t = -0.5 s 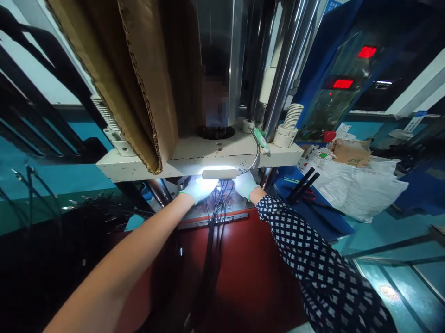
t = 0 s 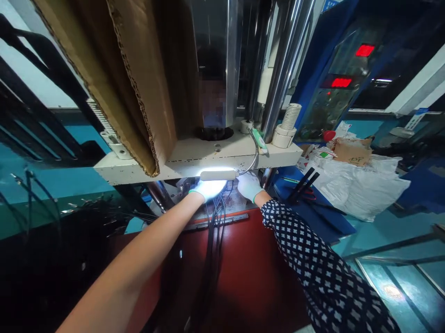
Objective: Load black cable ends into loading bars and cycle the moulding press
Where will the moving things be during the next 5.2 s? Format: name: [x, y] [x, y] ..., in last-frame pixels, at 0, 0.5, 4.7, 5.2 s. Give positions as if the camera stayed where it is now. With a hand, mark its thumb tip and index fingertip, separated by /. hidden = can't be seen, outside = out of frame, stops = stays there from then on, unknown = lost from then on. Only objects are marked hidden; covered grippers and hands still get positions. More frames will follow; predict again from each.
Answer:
left hand: [226, 178]/[224, 183] [189, 186]/[197, 178] outside outside/[146, 331]
right hand: [238, 181]/[231, 176] [226, 180]/[222, 177] unknown

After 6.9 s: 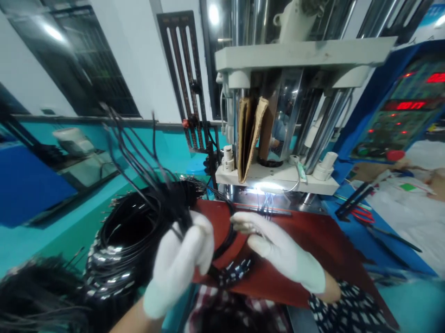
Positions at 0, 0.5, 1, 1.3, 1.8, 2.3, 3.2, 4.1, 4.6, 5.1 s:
slotted metal loading bar: [263, 211] [263, 211] [263, 211] [263, 211] [267, 212] [245, 206] [258, 225] [255, 226] stops
bundle of black cables with metal ends: [179, 217] [418, 312] outside outside [330, 329] outside outside outside outside outside
left hand: [201, 223]/[208, 231] outside unknown
right hand: [251, 238]/[237, 215] [429, 262]/[384, 231] [330, 243]/[316, 257] [273, 250]/[267, 254] [274, 240]/[268, 253] [278, 248]/[274, 260] [253, 255]/[256, 264] [255, 248]/[257, 255] [252, 253]/[256, 261] [256, 255]/[254, 260]

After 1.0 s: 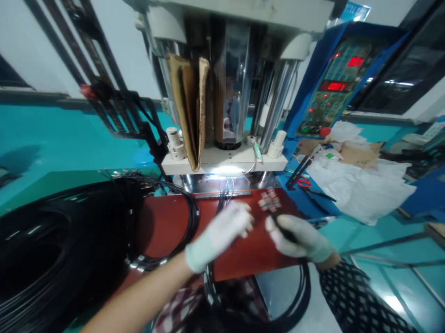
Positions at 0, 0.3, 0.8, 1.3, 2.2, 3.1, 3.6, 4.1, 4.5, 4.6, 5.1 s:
slotted metal loading bar: [224, 194] [224, 194] [230, 194] [205, 194] [219, 211] [215, 213] [214, 216] stops
bundle of black cables with metal ends: [305, 277] [282, 286] [282, 282] [284, 285] [268, 308] [266, 304] [264, 304] [265, 298] [267, 296] [266, 296] [264, 292]
right hand: [282, 214]/[271, 228] [233, 233]/[229, 236] [235, 223]/[230, 236] [238, 230]/[235, 241] [214, 242]/[218, 250] [216, 235]/[219, 242] [213, 241]/[218, 247] [217, 243]/[216, 247] [223, 238]/[220, 241] [219, 233]/[219, 241] [217, 234]/[224, 244]

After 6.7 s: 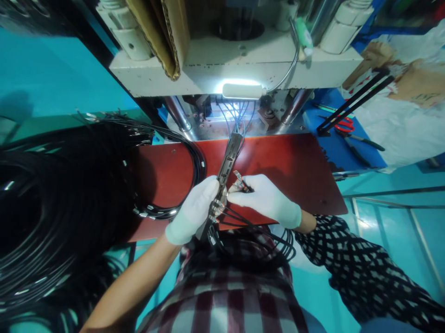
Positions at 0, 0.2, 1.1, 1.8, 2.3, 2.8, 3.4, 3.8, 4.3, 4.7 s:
slotted metal loading bar: [222, 179] [222, 180] [220, 181] [223, 182] [221, 182] [227, 186] [228, 189] [227, 188] [228, 188] [224, 181]
bundle of black cables with metal ends: [282, 248] [282, 249] [284, 245] [283, 243] [285, 245] [285, 244] [285, 246] [285, 243] [282, 243] [281, 235]
left hand: [219, 182]/[221, 197] [220, 183]/[222, 197] [217, 185]/[218, 199] [223, 188]/[219, 199] [218, 188]/[220, 201] [227, 190]/[226, 203] [227, 195]/[225, 205] [222, 195]/[222, 206] [228, 198]/[222, 207] [222, 188]/[219, 201]
right hand: [226, 197]/[232, 201] [225, 195]/[233, 200] [232, 191]/[233, 201] [229, 186]/[233, 198] [262, 182]/[258, 183] [237, 188]/[246, 193] [238, 186]/[247, 195] [244, 183]/[249, 192] [243, 183]/[248, 191] [262, 162]/[255, 172]

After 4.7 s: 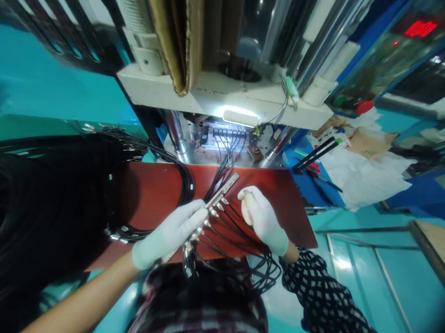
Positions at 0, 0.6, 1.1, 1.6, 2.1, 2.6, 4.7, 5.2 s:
slotted metal loading bar: [211, 205] [212, 207] [217, 208] [218, 209] [217, 205] [222, 202] [232, 198] [232, 198]
slotted metal loading bar: [229, 130] [229, 130] [229, 130] [229, 130] [229, 130] [229, 130] hidden [222, 141]
bundle of black cables with metal ends: [217, 180] [217, 180] [217, 180] [217, 180] [217, 180] [217, 180] [204, 198] [196, 235]
bundle of black cables with metal ends: [257, 264] [254, 260] [252, 261] [250, 263] [232, 272] [232, 274] [253, 223] [253, 223]
left hand: [208, 212]/[203, 225] [209, 214]/[210, 221] [213, 214]/[210, 222] [213, 215]/[207, 225] [211, 208]/[204, 222] [213, 208]/[208, 222] [236, 147]/[236, 155] [237, 163]/[228, 182]
right hand: [246, 191]/[240, 200] [232, 197]/[234, 209] [237, 198]/[233, 200] [242, 198]/[240, 205] [218, 243]/[218, 244] [219, 221]/[222, 230] unknown

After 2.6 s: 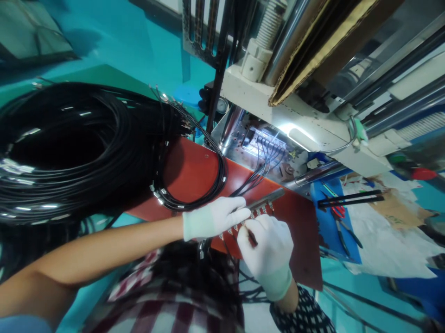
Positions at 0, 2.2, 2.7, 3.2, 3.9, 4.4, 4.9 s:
slotted metal loading bar: [270, 139] hidden [259, 150] [248, 164] [244, 166] stops
bundle of black cables with metal ends: [247, 185] [226, 194] [218, 226] [186, 174] [192, 202] [186, 202] [185, 206]
bundle of black cables with metal ends: [247, 277] [272, 239] stops
looped bundle of black cables: [191, 205] [191, 205] [191, 205] [191, 205] [191, 205] [157, 162] [164, 156]
left hand: [251, 210]/[238, 220] [273, 162]/[270, 169] [284, 180]/[270, 193] [195, 112]/[200, 133] [238, 151]/[234, 158] [188, 142]/[173, 125] [229, 178]/[223, 161]

